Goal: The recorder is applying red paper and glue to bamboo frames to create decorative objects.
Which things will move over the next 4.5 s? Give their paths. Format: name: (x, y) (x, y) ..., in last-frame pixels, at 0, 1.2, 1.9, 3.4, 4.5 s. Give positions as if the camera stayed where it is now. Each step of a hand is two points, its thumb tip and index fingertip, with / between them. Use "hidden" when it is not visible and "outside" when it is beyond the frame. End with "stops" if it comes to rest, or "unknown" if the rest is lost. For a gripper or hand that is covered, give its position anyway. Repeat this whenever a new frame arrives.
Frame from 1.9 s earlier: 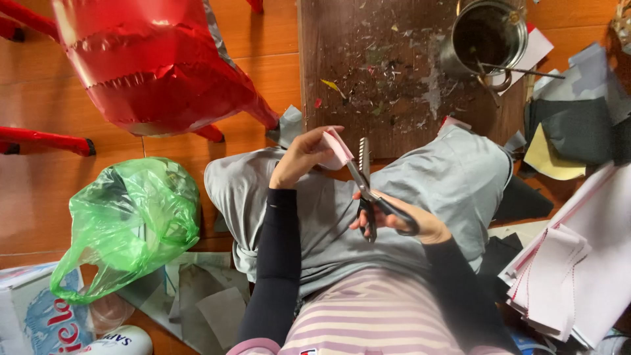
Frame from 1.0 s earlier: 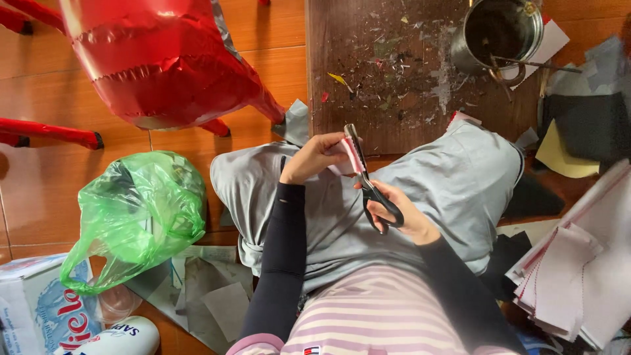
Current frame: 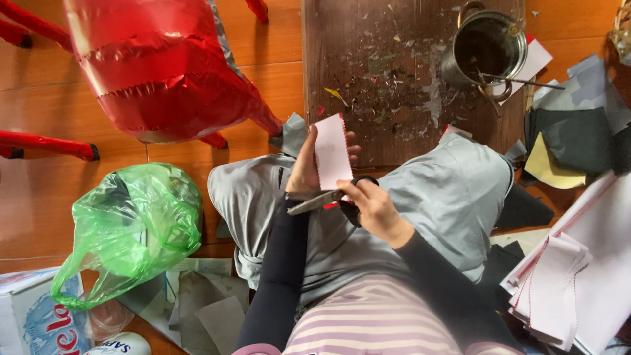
black-handled pinking shears: (337, 196) (389, 196) (386, 195) (412, 108) (412, 108)
pink zigzag-edged paper strip: (332, 151) (331, 163) (339, 174) (369, 133) (345, 116)
pink zigzag-edged paper strip: (332, 151) (331, 163) (339, 174) (369, 132) (365, 115)
glue brush stick: (486, 89) (486, 89) (486, 89) (486, 89) (456, 67)
left hand: (312, 127)/(347, 130) (334, 152)/(342, 153) (345, 168)/(346, 174) (348, 158)/(346, 149) (338, 140)/(338, 139)
right hand: (344, 198)/(339, 182) (405, 226)/(373, 197) (411, 217)/(370, 203) (399, 91)/(405, 80) (455, 93)/(437, 101)

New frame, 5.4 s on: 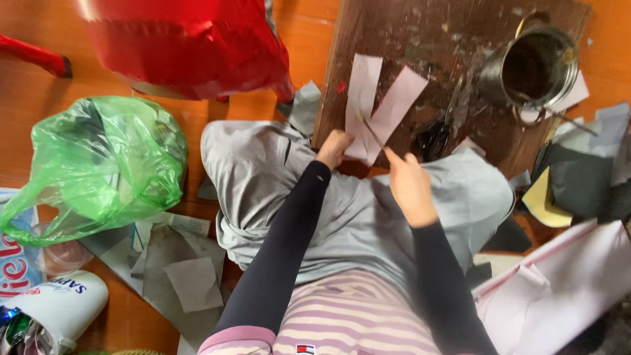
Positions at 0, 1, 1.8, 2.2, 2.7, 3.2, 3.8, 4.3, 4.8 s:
pink zigzag-edged paper strip: (361, 104) (363, 104) (353, 99) (348, 100) (357, 74) stops
glue brush stick: (376, 136) (375, 92) (514, 93) stops
gray paper piece: (305, 106) (305, 106) (305, 106) (305, 106) (305, 106) (298, 94) (301, 91) (314, 100) (373, 109)
left hand: (354, 136)/(357, 139) (353, 138)/(348, 138) (347, 142)/(350, 136) (338, 141)/(341, 133) (292, 114)/(284, 93) (290, 108)/(290, 108) (287, 101)/(287, 103) (296, 104)/(284, 86) (349, 143)/(347, 125)
right hand: (395, 164)/(386, 148) (380, 122)/(379, 103) (514, 126)/(498, 105) (423, 105)/(414, 105) (393, 112)/(388, 109) (388, 123)/(384, 115) (380, 133)/(379, 123) (377, 130)/(373, 124) (379, 116)/(378, 111)

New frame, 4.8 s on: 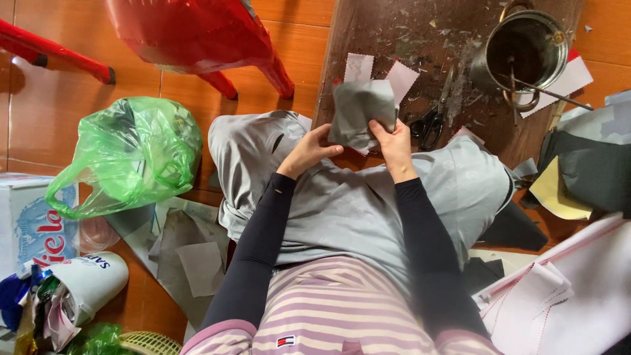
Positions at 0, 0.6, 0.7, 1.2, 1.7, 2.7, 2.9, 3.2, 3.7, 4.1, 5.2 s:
gray paper piece: (362, 113) (358, 113) (358, 110) (346, 119) (285, 150) (269, 192) (272, 193) (278, 191) (273, 169) (285, 168) (355, 125)
left hand: (342, 147)/(342, 130) (325, 125)/(331, 119) (320, 118)/(324, 116) (300, 122)/(301, 115) (215, 175)/(209, 170) (282, 171)/(281, 166) (284, 173)/(283, 169) (281, 171)/(278, 170) (265, 167)/(255, 147) (280, 178)/(267, 154) (332, 139)/(313, 105)
right hand: (372, 121)/(371, 115) (390, 116)/(379, 126) (384, 122)/(372, 126) (405, 120)/(411, 112) (344, 153)/(343, 150) (293, 172)/(298, 165) (292, 167)/(295, 172) (301, 160)/(298, 160) (317, 143)/(313, 144) (320, 145)/(319, 150) (368, 113)/(371, 124)

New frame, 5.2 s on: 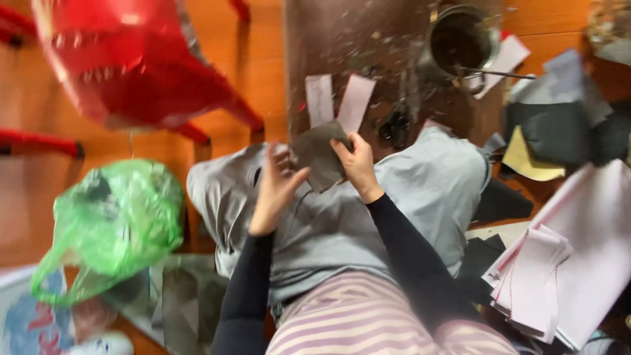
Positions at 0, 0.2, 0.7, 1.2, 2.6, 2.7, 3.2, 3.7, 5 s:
glue brush stick: (460, 79) (460, 79) (458, 80) (439, 89) (343, 151) (338, 162) (364, 161) (346, 167) (472, 87)
gray paper piece: (321, 155) (340, 136) (326, 135) (327, 132) (330, 127) (326, 127) (303, 119) (304, 118) (308, 155)
gray paper piece: hidden (368, 160) (410, 88) stops
left hand: (305, 170)/(279, 143) (326, 134)/(324, 129) (310, 129)/(307, 124) (303, 124)/(309, 115) (324, 150)/(321, 132) (299, 125)/(304, 131) (278, 125)/(295, 111) (277, 127)/(293, 114) (285, 141)/(305, 135)
right hand: (332, 140)/(338, 148) (364, 133)/(366, 145) (438, 109)/(443, 103) (432, 112)/(442, 97) (366, 178)/(360, 164) (361, 184)/(357, 172) (377, 187)/(377, 176) (366, 192)/(363, 181) (325, 157)/(309, 152)

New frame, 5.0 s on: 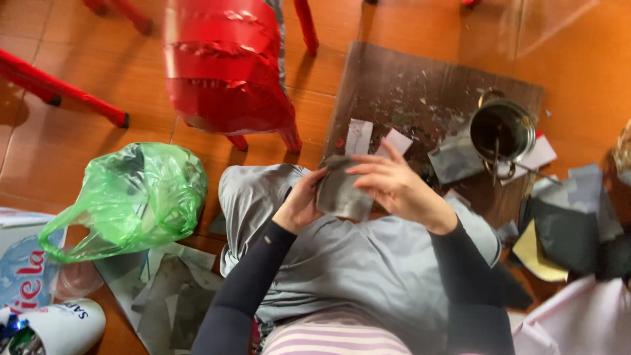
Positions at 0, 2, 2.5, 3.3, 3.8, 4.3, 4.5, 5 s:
glue brush stick: (496, 158) (496, 158) (496, 158) (496, 158) (496, 158) (496, 158) (496, 158) (525, 159)
gray paper piece: (456, 159) (456, 159) (456, 159) (456, 159) (477, 161) (398, 167) (394, 164) (390, 166)
red and gray paper-covered bamboo figure: (225, 59) (237, 66) (236, 63) (251, 71) stops
right hand: (363, 196)/(351, 187) outside outside (391, 178)/(389, 169) (472, 173)/(473, 169) (412, 177)/(423, 166) (421, 174)/(436, 151) (518, 193)/(524, 177)

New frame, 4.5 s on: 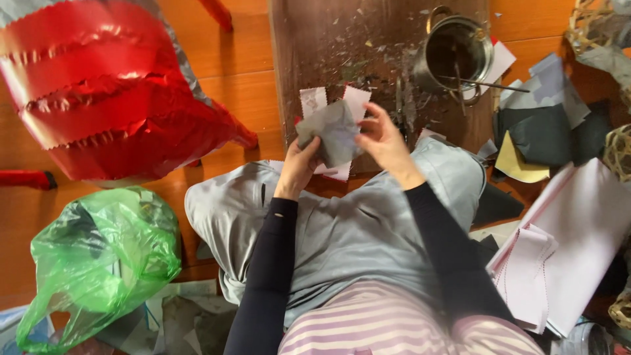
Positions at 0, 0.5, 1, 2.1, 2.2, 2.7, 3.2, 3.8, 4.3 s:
glue brush stick: (459, 89) (456, 78) (410, 88) (351, 82) (354, 89) (325, 163) (329, 181) (351, 164) (344, 141)
gray paper piece: (330, 133) (327, 137) (310, 130) (326, 150) (318, 143) (312, 143) (301, 131) (294, 132) (304, 136)
left hand: (315, 140)/(320, 132) (308, 148)/(315, 134) (294, 140)/(300, 131) (302, 144)/(314, 132) (294, 141)/(305, 129) (279, 138)/(292, 123) (271, 137)/(286, 119) (266, 137)/(287, 124) (273, 138)/(289, 122)
right hand: (359, 133)/(365, 105) (456, 115)/(457, 97) (419, 120)/(405, 120) (349, 145)/(352, 135) (357, 149)/(359, 127) (349, 190)/(345, 177) (356, 200)/(349, 187) (371, 189)/(369, 175) (371, 169)/(366, 155)

